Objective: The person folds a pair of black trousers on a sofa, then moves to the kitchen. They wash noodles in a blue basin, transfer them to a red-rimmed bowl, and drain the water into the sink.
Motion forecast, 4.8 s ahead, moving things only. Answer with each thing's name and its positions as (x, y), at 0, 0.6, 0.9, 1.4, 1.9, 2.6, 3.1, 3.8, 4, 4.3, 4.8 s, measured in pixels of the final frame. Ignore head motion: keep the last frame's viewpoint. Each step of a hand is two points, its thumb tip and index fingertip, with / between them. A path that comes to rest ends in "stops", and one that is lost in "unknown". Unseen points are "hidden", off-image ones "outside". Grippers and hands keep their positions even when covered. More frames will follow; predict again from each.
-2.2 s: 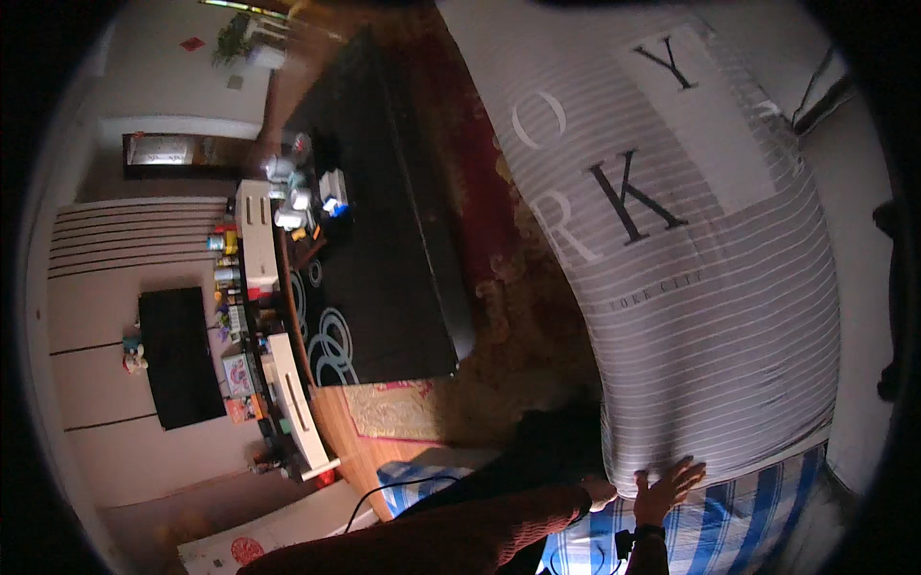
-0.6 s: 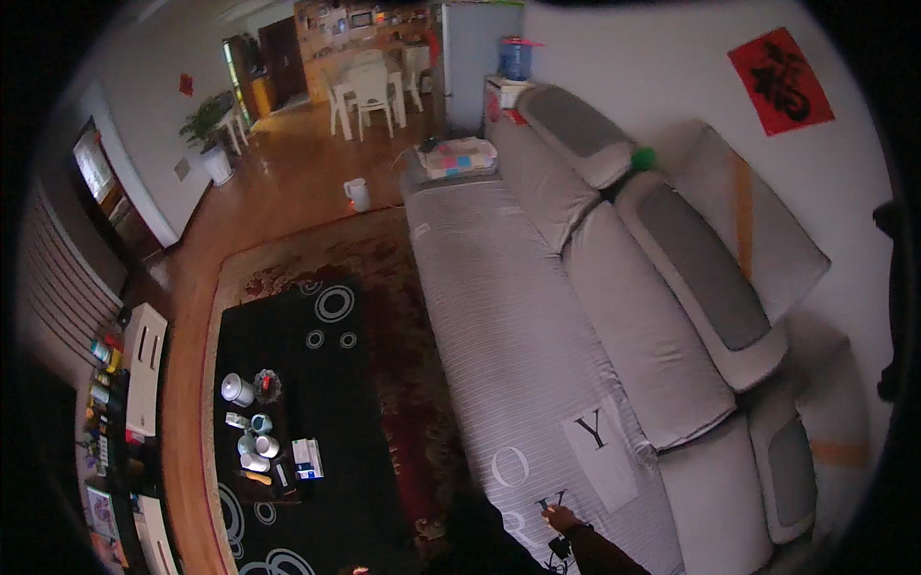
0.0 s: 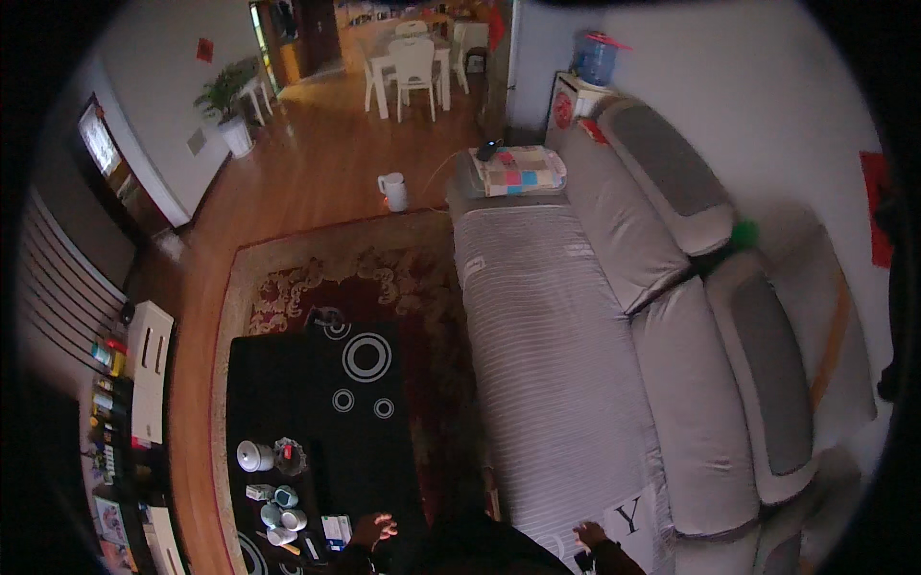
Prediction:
left hand: (387, 518)/(391, 518) (362, 432)/(369, 437) (359, 373)/(364, 378) (366, 303)/(370, 310) (317, 227)/(320, 233) (285, 157)/(287, 159) (271, 105)/(274, 107) (300, 78)/(300, 81) (303, 73)/(304, 76) (315, 67)/(314, 70) (334, 55)/(334, 57)
right hand: (570, 540)/(571, 532) (552, 407)/(554, 413) (539, 333)/(540, 337) (500, 250)/(503, 251) (422, 199)/(425, 200) (352, 126)/(351, 132) (292, 90)/(288, 97) (305, 78)/(302, 82) (317, 74)/(316, 75) (351, 56)/(350, 58) (386, 52)/(388, 54)

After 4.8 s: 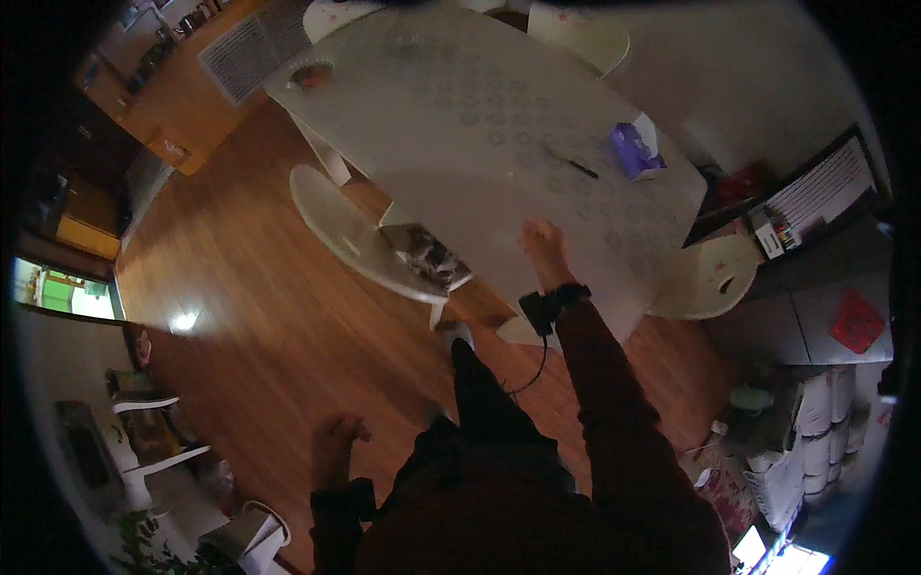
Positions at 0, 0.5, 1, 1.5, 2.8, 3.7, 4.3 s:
metal fork with black handle: (573, 162) (573, 162) (573, 162) (573, 162) (480, 310) hidden hidden
crumpled grey-brown cloth: (429, 256) (429, 256) (429, 256) (429, 256) (429, 256) (410, 308) (397, 345)
left hand: (354, 420)/(364, 424) (323, 357)/(334, 356) (302, 286)/(329, 281) (347, 303)/(357, 282) (335, 385)/(337, 377) (331, 409)/(339, 405) (253, 425)/(259, 410)
right hand: (521, 228)/(517, 227) (501, 186)/(503, 183) (456, 208)/(449, 191) (512, 169)/(514, 152) (479, 319)/(483, 312) (476, 317)/(480, 305) (407, 340)/(411, 330)

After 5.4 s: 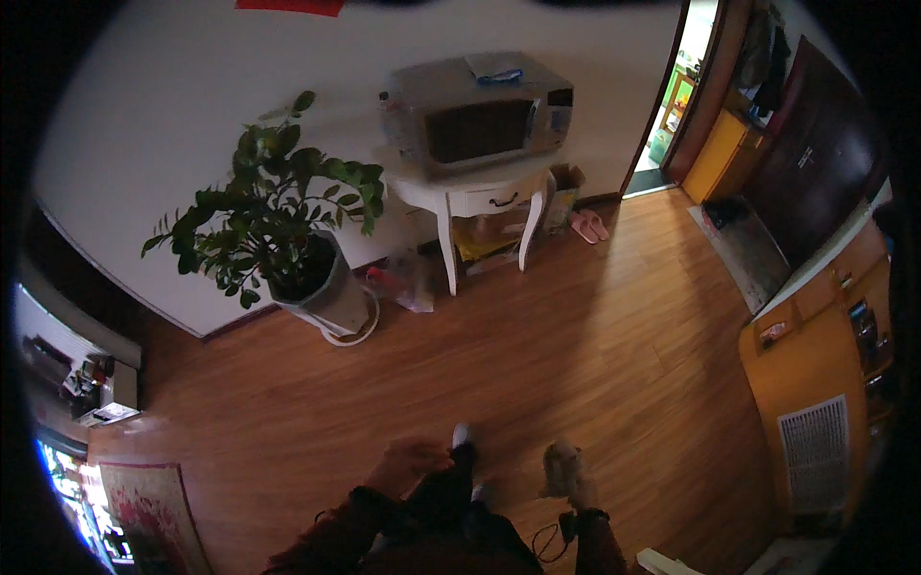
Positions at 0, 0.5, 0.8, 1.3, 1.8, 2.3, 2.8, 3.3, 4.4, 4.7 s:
metal fork with black handle: hidden hidden hidden hidden hidden hidden (649, 154) (697, 187) hidden hidden
crumpled grey-brown cloth: (560, 469) (576, 308) (603, 158) (536, 76) (540, 69) (528, 61) (540, 62) (540, 62) hidden hidden
left hand: (436, 460)/(443, 449) (449, 310)/(459, 302) (446, 289)/(453, 283) (485, 252)/(486, 247) (554, 221)/(554, 217) (554, 191)/(556, 193) (595, 169)/(598, 171) (659, 153)/(663, 156) (691, 127)/(692, 132) (687, 110)/(687, 113)
right hand: (566, 474)/(567, 485) (593, 322)/(592, 319) (609, 169)/(610, 160) (544, 82)/(545, 69) (550, 83)/(549, 62) (549, 73)/(546, 68) (645, 161)/(642, 163) (693, 185)/(691, 189) (692, 131)/(690, 131) (689, 116)/(688, 116)

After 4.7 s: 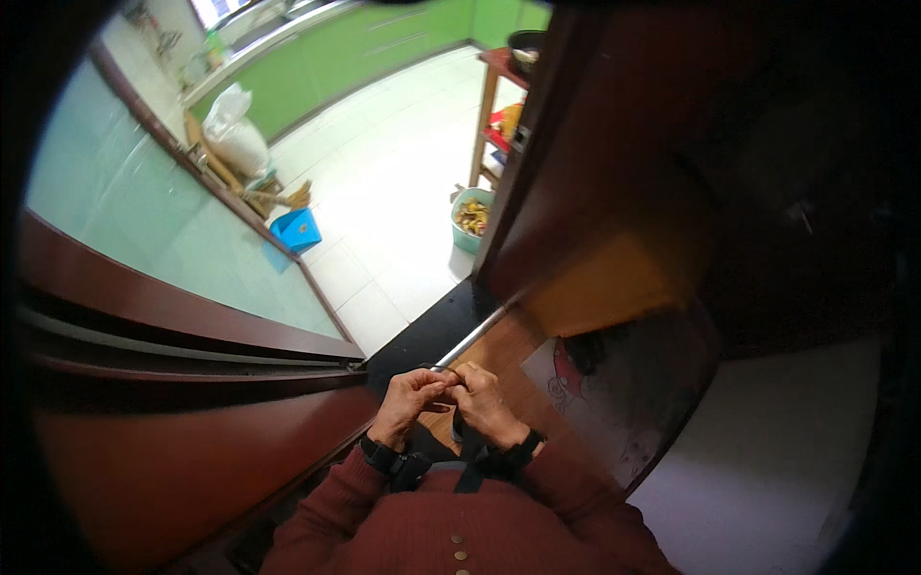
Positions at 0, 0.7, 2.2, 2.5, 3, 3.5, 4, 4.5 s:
metal fork with black handle: hidden hidden hidden (499, 205) (368, 141) (359, 88) (368, 35) (375, 10)
small white garlic clove: hidden hidden hidden (468, 214) (348, 156) (343, 99) (355, 42) (363, 15)
left hand: (443, 379)/(448, 380) (407, 220)/(412, 231) (538, 272)/(542, 278) (459, 205)/(466, 220) (338, 152)/(347, 160) (338, 102)/(339, 97) (351, 44)/(350, 44) (358, 16)/(360, 18)
right hand: (455, 383)/(454, 380) (413, 212)/(417, 218) (560, 261)/(547, 267) (478, 207)/(478, 215) (355, 148)/(356, 156) (349, 93)/(349, 99) (358, 39)/(358, 42) (367, 13)/(365, 15)

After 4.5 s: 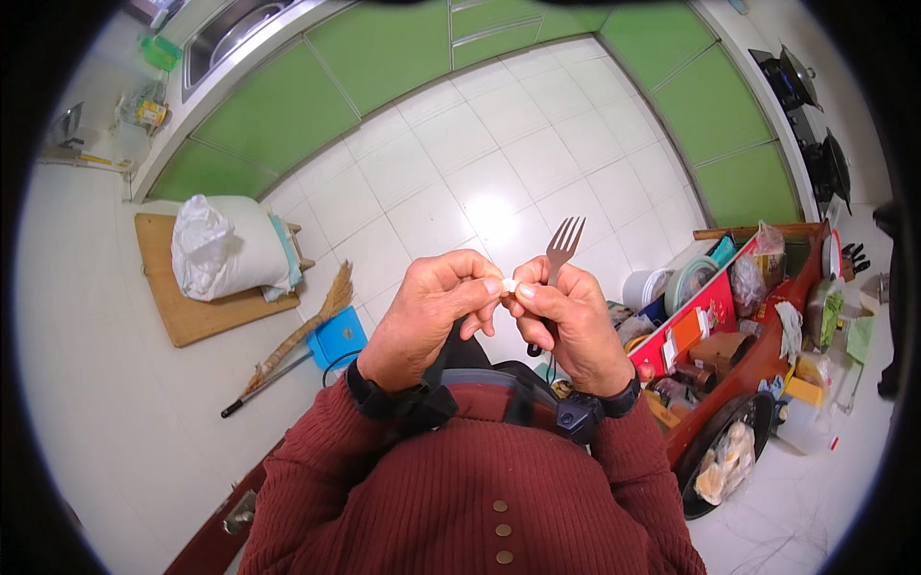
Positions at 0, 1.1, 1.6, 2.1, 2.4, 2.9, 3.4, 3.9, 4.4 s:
metal fork with black handle: (551, 280) (652, 110) (734, 124) (754, 128) (758, 109) (766, 141) (799, 176) (815, 202) (818, 202)
small white garlic clove: (508, 285) (625, 102) (716, 113) (738, 113) (743, 92) hidden hidden hidden hidden
left hand: (493, 280)/(499, 293) (618, 96)/(619, 104) (711, 110)/(713, 114) (736, 112)/(738, 119) (743, 91)/(745, 98) unknown
right hand: (524, 282)/(517, 293) (637, 104)/(631, 111) (722, 115)/(720, 120) (743, 114)/(746, 122) (748, 97)/(749, 102) (766, 136)/(762, 133) (798, 172)/(795, 169) (814, 198)/(813, 195) (818, 201)/(817, 197)

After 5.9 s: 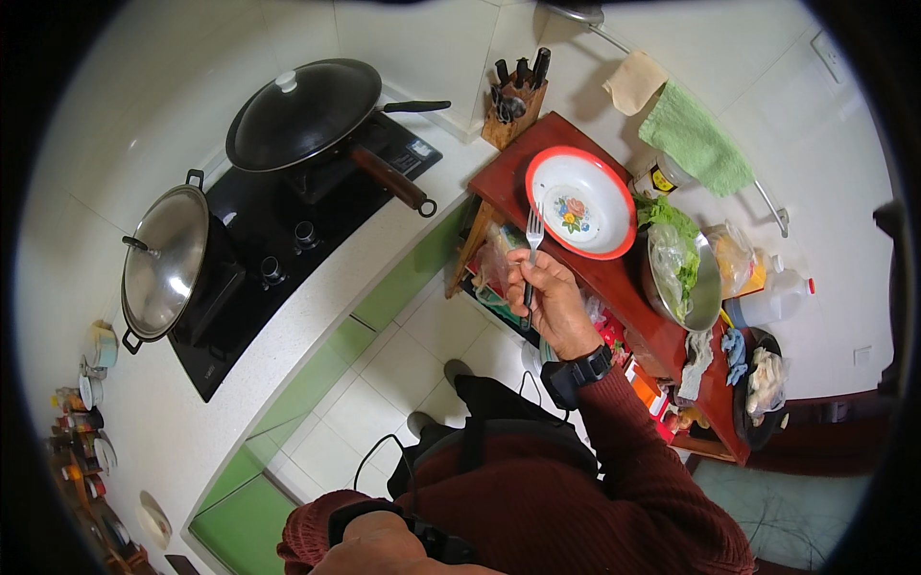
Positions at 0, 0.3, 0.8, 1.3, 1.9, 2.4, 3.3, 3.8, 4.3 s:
metal fork with black handle: (531, 262) (537, 241) (557, 204) (593, 117) (607, 46) (545, 52) (524, 59) (558, 50) (573, 61)
left hand: outside outside outside outside (255, 439)/(263, 443) (304, 458)/(304, 455) (327, 420)/(328, 418) (312, 415)/(317, 416) (323, 400)/(332, 407)
right hand: (527, 261)/(512, 256) (533, 241)/(517, 236) (564, 177)/(550, 181) (603, 109)/(595, 112) (628, 43)/(615, 43) (550, 45)/(544, 45) (522, 49)/(521, 53) (556, 45)/(555, 47) (572, 57)/(567, 62)

